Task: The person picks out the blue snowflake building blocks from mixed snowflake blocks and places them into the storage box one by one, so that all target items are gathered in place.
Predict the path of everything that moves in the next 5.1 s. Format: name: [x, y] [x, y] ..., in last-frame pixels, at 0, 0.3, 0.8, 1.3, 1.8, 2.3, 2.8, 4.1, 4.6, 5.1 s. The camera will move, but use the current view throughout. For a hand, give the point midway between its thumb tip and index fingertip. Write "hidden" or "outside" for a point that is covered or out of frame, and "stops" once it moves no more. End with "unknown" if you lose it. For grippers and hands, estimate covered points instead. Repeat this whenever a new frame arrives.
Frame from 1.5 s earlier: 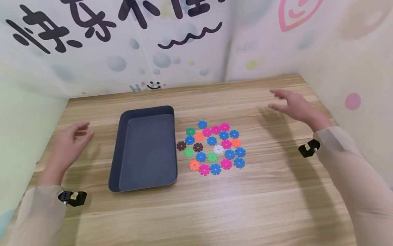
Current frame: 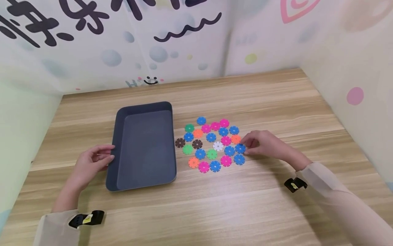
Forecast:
blue snowflake block: [240, 148] [240, 148] [240, 148] [240, 148] [240, 148] [241, 148] [242, 147] [228, 140] [194, 139] [162, 147]
right hand: [241, 149] [241, 149] [241, 149] [241, 149] [242, 149] [242, 148] [242, 148] [227, 136] [193, 135] [160, 142]

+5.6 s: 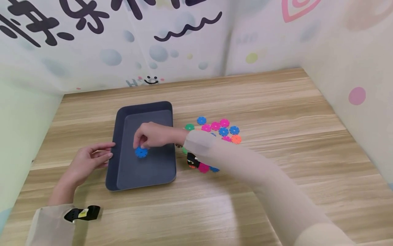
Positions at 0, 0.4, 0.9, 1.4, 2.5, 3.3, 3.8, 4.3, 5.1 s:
blue snowflake block: [141, 152] [129, 158] [125, 168] stops
right hand: [138, 147] [126, 152] [122, 161] [125, 162] [124, 161] [152, 139] [201, 134] [231, 146] [239, 158]

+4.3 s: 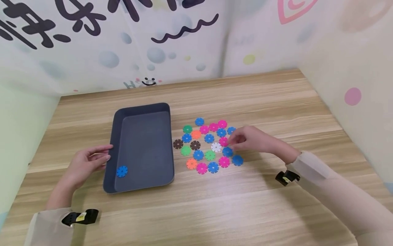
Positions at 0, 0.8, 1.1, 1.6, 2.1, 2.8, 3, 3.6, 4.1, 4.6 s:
blue snowflake block: [238, 161] [238, 161] [237, 160] [238, 160] [238, 159] [237, 160] [236, 161] [227, 155] [200, 145] [173, 144]
right hand: [229, 147] [236, 159] [236, 160] [236, 161] [236, 160] [236, 162] [236, 161] [226, 153] [199, 144] [171, 142]

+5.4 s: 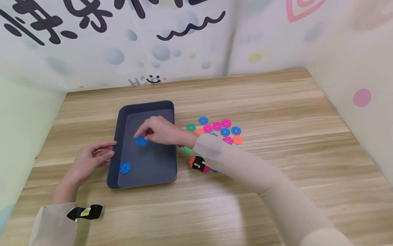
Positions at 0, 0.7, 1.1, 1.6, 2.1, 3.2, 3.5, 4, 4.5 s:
blue snowflake block: [142, 141] [125, 142] [127, 148] [128, 154] stops
right hand: [140, 138] [124, 137] [127, 144] [128, 150] [127, 150] [126, 152] [124, 148] [132, 132] [170, 123]

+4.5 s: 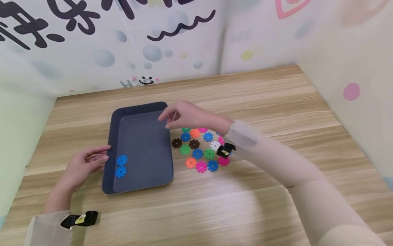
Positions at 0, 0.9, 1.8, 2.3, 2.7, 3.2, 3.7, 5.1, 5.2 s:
blue snowflake block: [227, 150] [227, 150] [227, 150] [227, 149] [227, 149] [227, 150] [228, 149] [223, 141] [220, 139]
right hand: [163, 124] [227, 148] [227, 151] [226, 151] [226, 151] [226, 152] [226, 152] [222, 140] [220, 138]

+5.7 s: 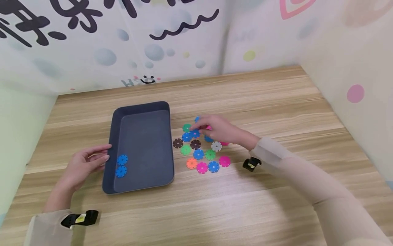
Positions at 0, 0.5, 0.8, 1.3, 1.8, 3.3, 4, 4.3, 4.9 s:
blue snowflake block: [195, 133] [164, 132] [147, 130] [128, 132] [122, 138] [123, 148] stops
right hand: [194, 132] [163, 130] [146, 127] [127, 127] [122, 133] [122, 143] [121, 144] [120, 139] [140, 125]

